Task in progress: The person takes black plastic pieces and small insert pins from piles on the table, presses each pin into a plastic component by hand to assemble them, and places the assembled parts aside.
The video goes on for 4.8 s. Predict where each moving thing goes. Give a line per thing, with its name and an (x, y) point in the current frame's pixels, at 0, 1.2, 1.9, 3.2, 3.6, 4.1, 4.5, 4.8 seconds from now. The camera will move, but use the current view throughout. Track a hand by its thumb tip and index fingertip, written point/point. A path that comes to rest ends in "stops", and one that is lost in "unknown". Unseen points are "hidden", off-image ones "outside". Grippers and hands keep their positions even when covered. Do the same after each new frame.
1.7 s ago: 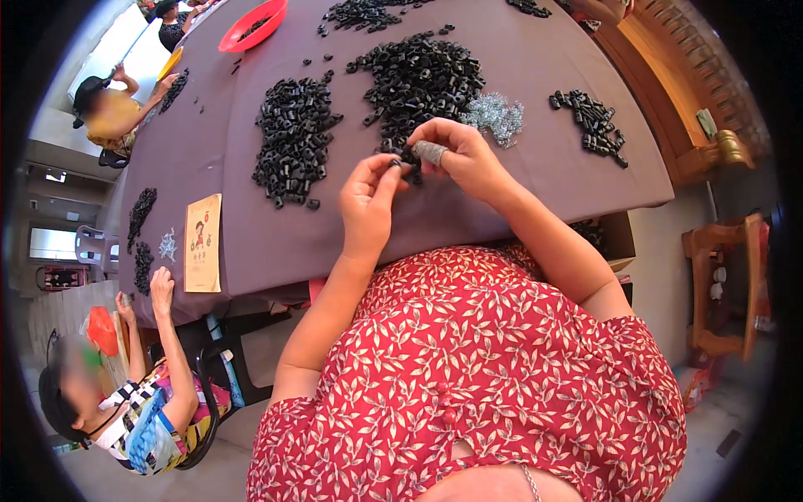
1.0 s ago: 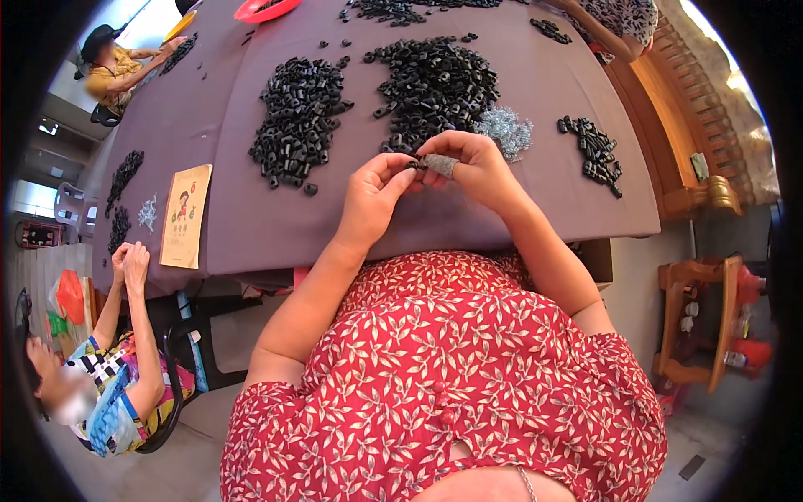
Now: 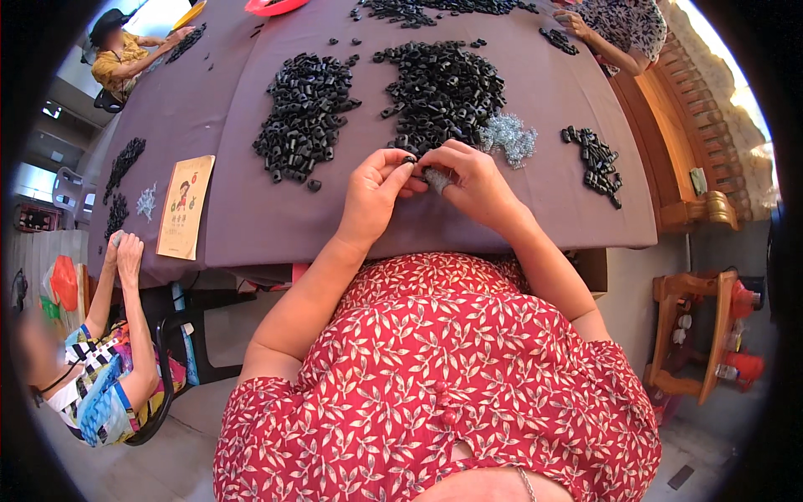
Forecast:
left hand: (408, 166)/(414, 160) (415, 168)/(419, 160) (422, 173)/(426, 167) (411, 167)/(417, 161) (411, 167)/(418, 163) (416, 173)/(429, 170) stops
right hand: (441, 182)/(426, 165) (438, 163)/(426, 150) (432, 167)/(424, 156) (427, 186)/(409, 146) (435, 193)/(406, 150) (421, 192)/(408, 154) stops

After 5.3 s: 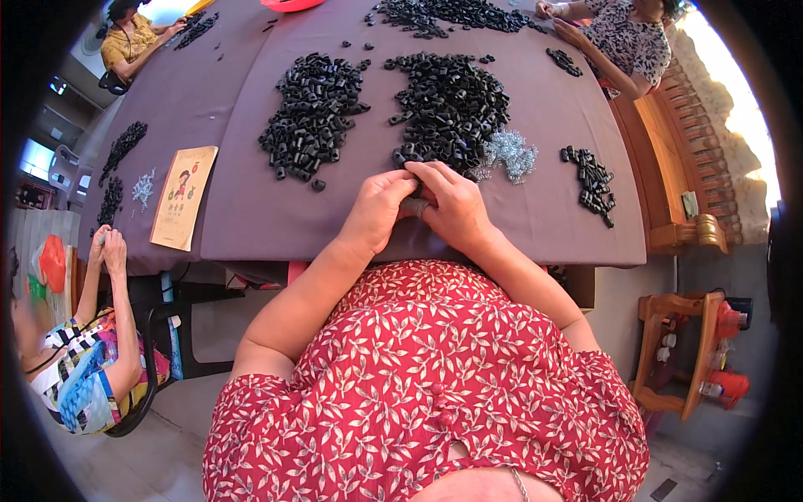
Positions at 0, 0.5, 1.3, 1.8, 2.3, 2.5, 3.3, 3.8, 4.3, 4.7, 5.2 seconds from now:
black plastic piece: hidden hidden hidden hidden hidden hidden hidden hidden (557, 140) (554, 155) (554, 158)
left hand: (412, 178)/(431, 175) (414, 177)/(432, 180) (418, 180)/(435, 192) (417, 179)/(433, 192) (418, 178)/(435, 190) (417, 182)/(432, 190) (416, 183)/(430, 189) (415, 180)/(432, 188) (419, 181)/(432, 195) (430, 205)/(439, 181) (415, 199)/(429, 187)
right hand: (416, 201)/(411, 165) (429, 200)/(416, 168) (426, 203)/(413, 173) (425, 200)/(413, 171) (421, 201)/(412, 169) (417, 207)/(406, 172) (410, 199)/(407, 173) (409, 199)/(407, 173) (548, 146)/(553, 126) (557, 161)/(558, 135) (507, 185)/(494, 170)

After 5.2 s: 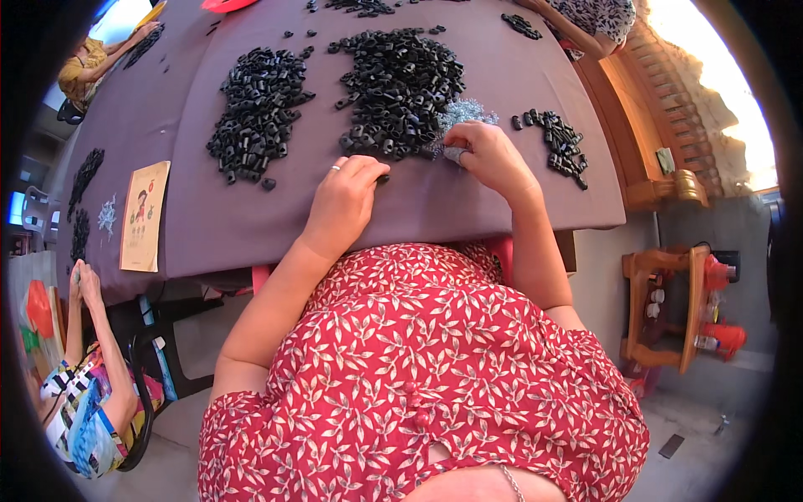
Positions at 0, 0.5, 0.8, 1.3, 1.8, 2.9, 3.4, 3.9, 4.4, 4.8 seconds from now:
right hand: (468, 156)/(453, 142) (463, 152)/(451, 139) (457, 153)/(439, 138) (476, 141)/(457, 124) (469, 145)/(457, 128) (465, 150)/(452, 139) (465, 148)/(452, 137) (466, 147)/(453, 134) (463, 148)/(456, 136) (465, 140)/(460, 131)

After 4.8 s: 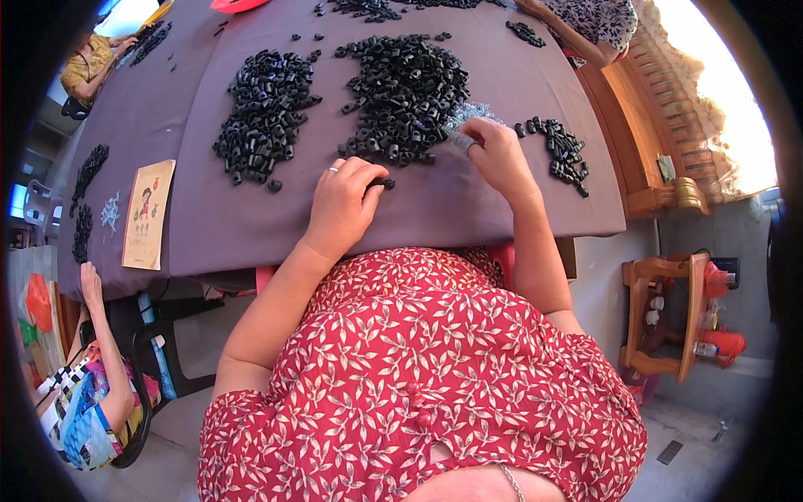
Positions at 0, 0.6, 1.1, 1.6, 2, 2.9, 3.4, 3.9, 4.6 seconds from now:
small silver insert pin: hidden hidden hidden hidden hidden hidden hidden (414, 168) (394, 174)
left hand: (377, 189)/(381, 176) (377, 188)/(380, 176) (378, 180)/(379, 165) (359, 164)/(362, 147) (371, 177)/(374, 162) (378, 181)/(377, 173) (375, 177)/(373, 169) (374, 178)/(373, 169) (385, 183)/(389, 170)
right hand: (469, 146)/(464, 137) (479, 144)/(466, 125) (469, 169)/(463, 156) (471, 176)/(458, 160) (462, 174)/(455, 162) (450, 175)/(445, 161) (452, 180)/(449, 167) (441, 177)/(428, 164) (416, 184)/(395, 168)

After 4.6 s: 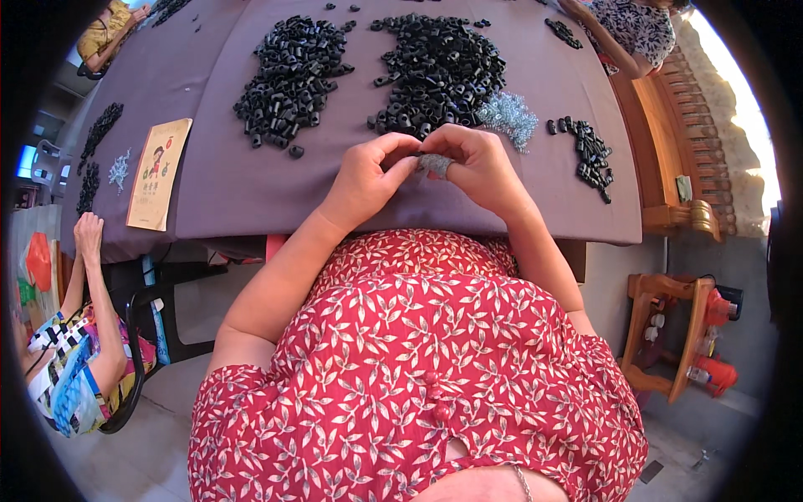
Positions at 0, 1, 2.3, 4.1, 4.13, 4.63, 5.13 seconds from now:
black plastic piece: (418, 153) (419, 154) (407, 146) (392, 131) (391, 130) (391, 124) (397, 128)
left hand: (413, 162)/(419, 149) (414, 162)/(418, 151) (410, 154)/(408, 145) (391, 137)/(394, 131) (390, 137)/(392, 130) (388, 129)/(391, 123) (396, 134)/(401, 127)
right hand: (445, 166)/(425, 148) (460, 158)/(451, 140) (441, 165)/(441, 155) (426, 176)/(410, 153) (426, 175)/(411, 151) (432, 167)/(428, 155) (441, 165)/(427, 146)

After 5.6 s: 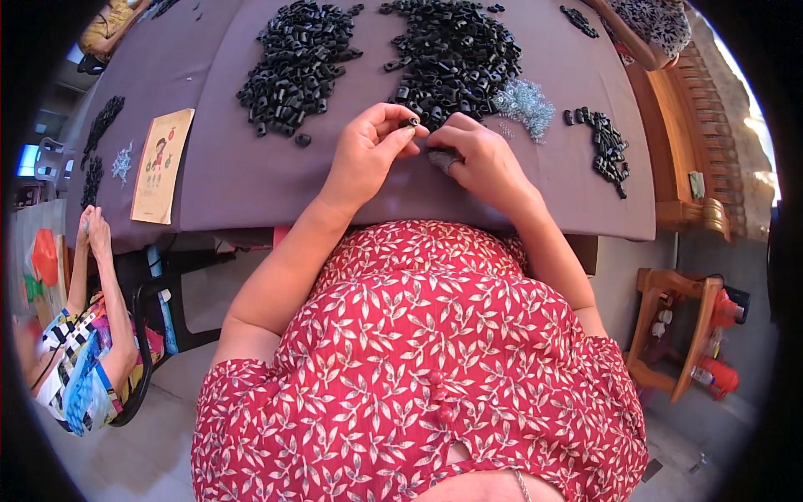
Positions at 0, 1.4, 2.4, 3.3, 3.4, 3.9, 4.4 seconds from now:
black plastic piece: (410, 122) (389, 104) (407, 115) (426, 128) stops
left hand: (411, 128)/(417, 117) (387, 109)/(392, 102) (403, 120)/(409, 114) (415, 135)/(423, 125) stops
right hand: (447, 159)/(437, 144) (418, 156)/(402, 131) (434, 147)/(423, 128) (447, 130)/(442, 101) stops

